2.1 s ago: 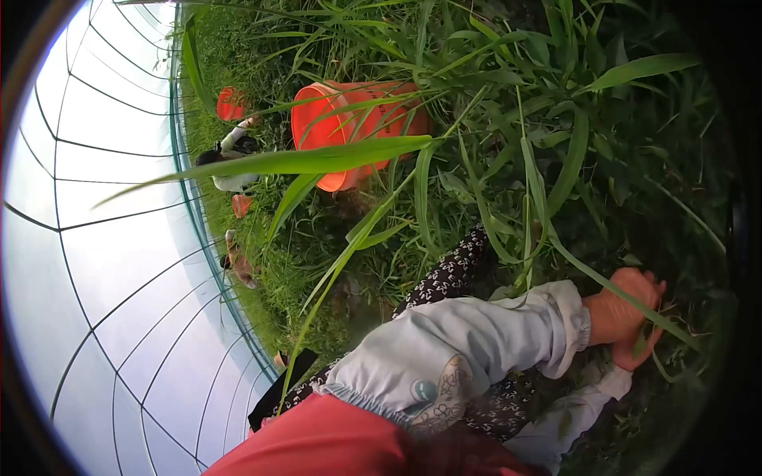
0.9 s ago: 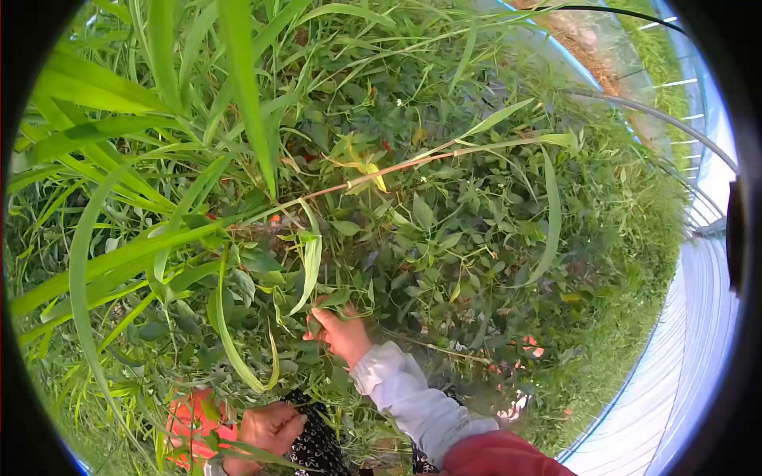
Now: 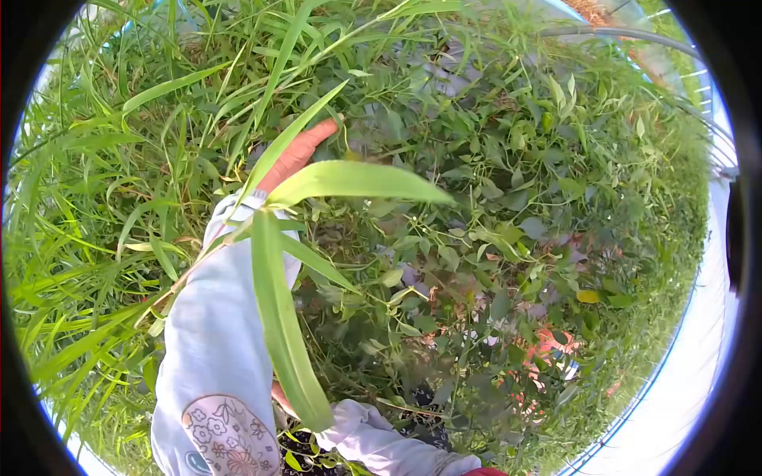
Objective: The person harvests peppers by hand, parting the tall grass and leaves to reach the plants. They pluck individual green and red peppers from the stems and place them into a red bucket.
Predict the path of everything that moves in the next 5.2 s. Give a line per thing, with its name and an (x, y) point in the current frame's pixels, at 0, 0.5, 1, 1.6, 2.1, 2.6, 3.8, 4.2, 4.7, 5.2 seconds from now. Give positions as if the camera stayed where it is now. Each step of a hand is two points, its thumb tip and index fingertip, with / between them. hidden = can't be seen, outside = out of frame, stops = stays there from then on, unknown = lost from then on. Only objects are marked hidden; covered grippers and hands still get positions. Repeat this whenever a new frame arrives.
handful of green and red peppers: hidden hidden hidden hidden (445, 393) hidden (349, 351) (468, 340) (359, 307) (376, 306)
left hand: (333, 122)/(326, 126) (385, 218)/(367, 193) (360, 303)/(365, 267) (344, 317)/(356, 287) (334, 298)/(334, 277) (347, 299)/(336, 270) (351, 308)/(354, 287) (343, 303)/(348, 278) stops
right hand: (260, 380)/(257, 358) (276, 398)/(277, 378) (441, 439)/(424, 409) (397, 313)/(396, 283) (423, 380)/(413, 367) (377, 296)/(380, 278) (344, 351)/(347, 339) (436, 333)/(440, 328) (361, 320)/(353, 292) (368, 313)/(374, 294)

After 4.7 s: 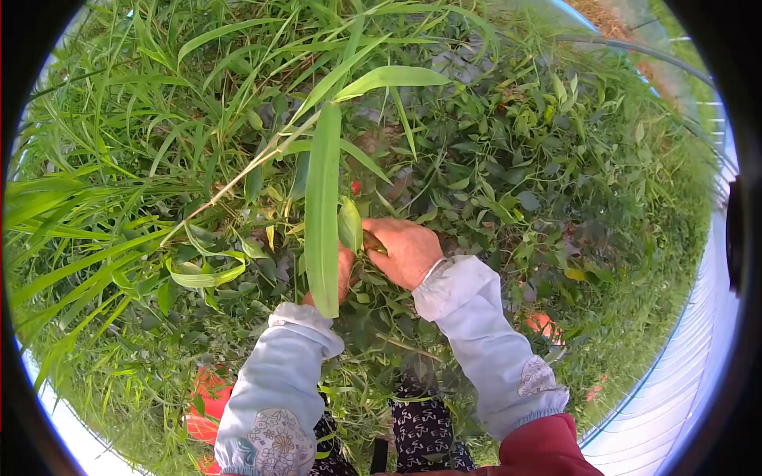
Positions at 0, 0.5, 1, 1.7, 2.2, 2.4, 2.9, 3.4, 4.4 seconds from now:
handful of green and red peppers: (373, 243) (388, 242) hidden hidden (424, 274) (399, 279) (462, 280) (409, 237) hidden
left hand: (353, 255)/(358, 224) (360, 246)/(362, 223) (362, 253)/(361, 236) (370, 251)/(374, 226) (353, 239)/(350, 200) (282, 222)/(274, 203) (393, 189)/(386, 167) (384, 235)/(382, 196) (332, 197)/(341, 175)
right hand: (373, 255)/(369, 228) (380, 248)/(388, 230) (386, 255)/(377, 237) (393, 263)/(390, 247) (411, 284)/(405, 243) (399, 287)/(390, 249) (442, 288)/(446, 258) (390, 249)/(394, 215) (380, 257)/(385, 226)

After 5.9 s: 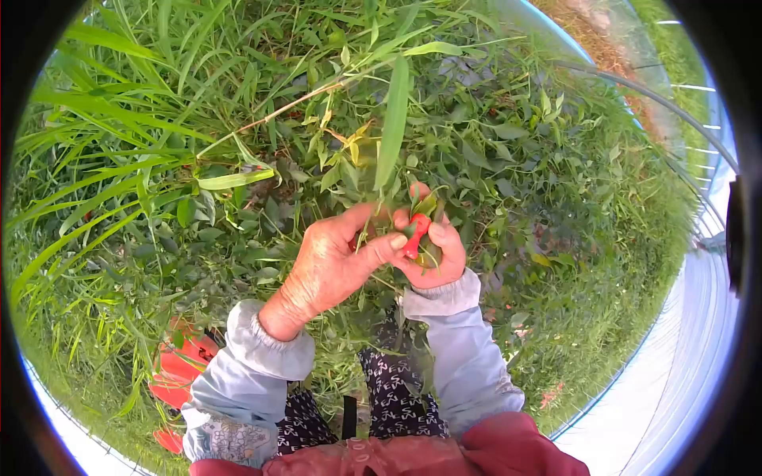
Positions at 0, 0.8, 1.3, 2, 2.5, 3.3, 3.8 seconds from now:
handful of green and red peppers: (419, 228) (277, 288) (264, 316) (263, 313) (232, 310) hidden hidden
clump of tall grass: hidden (187, 167) (187, 167) (194, 164) (207, 157) (253, 145) (319, 245)
left hand: (397, 245)/(387, 206) (257, 316)/(244, 309) (195, 295)/(202, 301) (209, 182)/(209, 170) (220, 199)/(217, 187) (274, 243)/(268, 222) (277, 273)/(278, 248)
right hand: (440, 227)/(418, 188) (267, 291)/(266, 266) (259, 307)/(243, 252) (252, 319)/(249, 295) (221, 314)/(219, 285) (243, 223)/(239, 180) (288, 278)/(282, 247)

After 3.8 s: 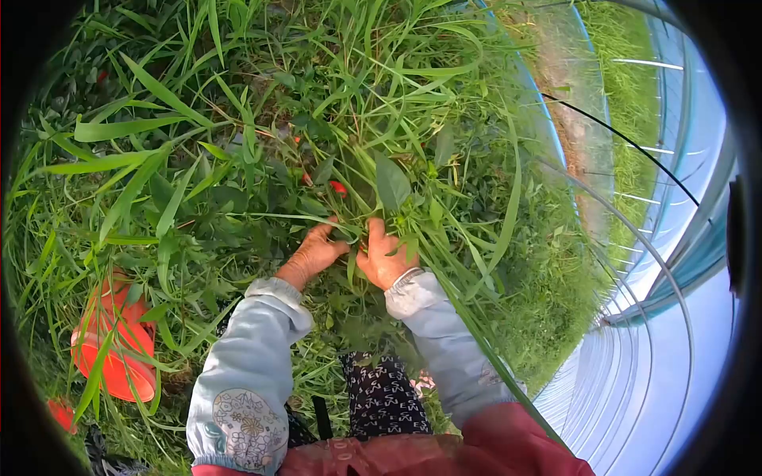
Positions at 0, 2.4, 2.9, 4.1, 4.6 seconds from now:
handful of green peppers: hidden (374, 236) (371, 290) hidden hidden
clump of tall grass: (423, 232) (396, 226) (406, 216) stops
left hand: (348, 247)/(351, 225) (372, 277)/(375, 250) (373, 326)/(358, 304) (378, 403)/(365, 378) (362, 399)/(362, 378)
right hand: (366, 254)/(376, 224) (349, 291)/(356, 260) (396, 308)/(398, 277) (346, 335)/(340, 325) (364, 324)/(362, 278)

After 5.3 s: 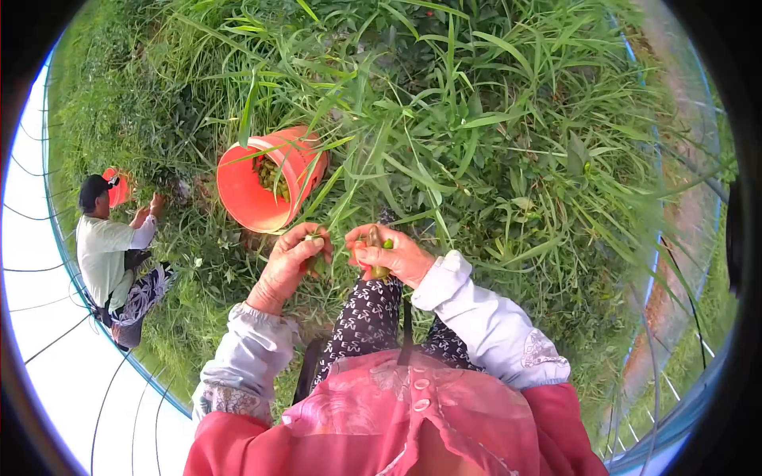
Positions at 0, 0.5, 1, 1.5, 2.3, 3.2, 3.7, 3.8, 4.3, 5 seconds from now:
small green pepper: hidden hidden hidden hidden hidden hidden hidden hidden (565, 272) (575, 256)
clump of tall grass: (536, 155) (536, 155) (632, 198) (604, 246) (589, 251) (535, 224) (530, 221) (531, 219) (530, 214) (559, 214)
left hand: (319, 242)/(326, 235) (257, 215)/(260, 212) (383, 227)/(385, 226) (543, 228)/(545, 223) (555, 260)/(568, 255) (514, 256)/(514, 252) (514, 254)/(516, 251) (515, 254)/(517, 251) (521, 251)/(526, 249) (553, 245)/(561, 240)
right hand: (359, 251)/(353, 237) (304, 231)/(303, 222) (564, 177)/(588, 148) (541, 251)/(564, 225) (518, 247)/(529, 232) (556, 297)/(551, 290) (542, 255)/(543, 249) (543, 256)/(545, 250) (571, 267)/(573, 266) (576, 264)/(584, 250)

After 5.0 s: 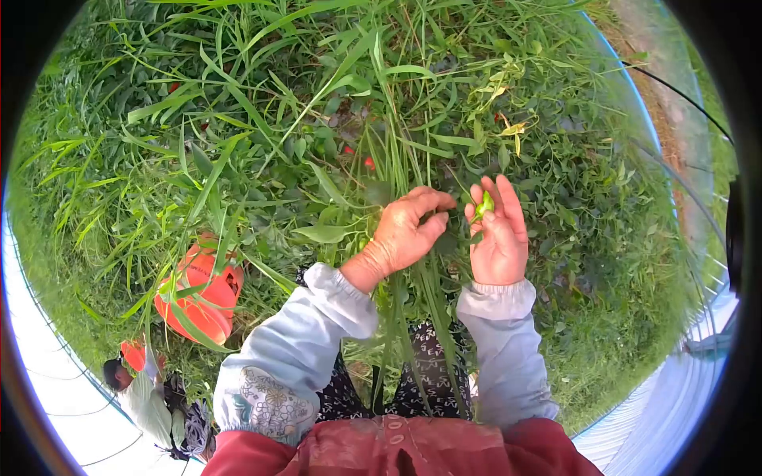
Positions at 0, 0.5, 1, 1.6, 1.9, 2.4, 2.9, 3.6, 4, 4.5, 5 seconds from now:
small green pepper: (483, 207) (446, 222) hidden hidden hidden hidden hidden hidden hidden hidden hidden
clump of tall grass: (402, 173) (400, 186) (385, 224) (379, 252) (388, 257) (388, 257) (388, 257) (388, 257) hidden hidden hidden
left hand: (437, 215)/(448, 198) (440, 246)/(435, 249) (420, 250)/(422, 241) (370, 307)/(389, 289) (312, 183)/(319, 167) (338, 200)/(337, 189) (323, 205)/(324, 193) (298, 255)/(295, 247) (274, 257)/(273, 249) (212, 239)/(209, 234) (310, 248)/(312, 239)
right hand: (491, 221)/(498, 184) (452, 221)/(452, 189) (343, 147)/(346, 148) (339, 175)/(340, 164) (348, 180)/(343, 171) (346, 183)/(345, 167) (341, 195)/(343, 168) (305, 130)/(306, 117) (309, 224)/(295, 219) (358, 230)/(339, 220) (223, 234)/(205, 229)

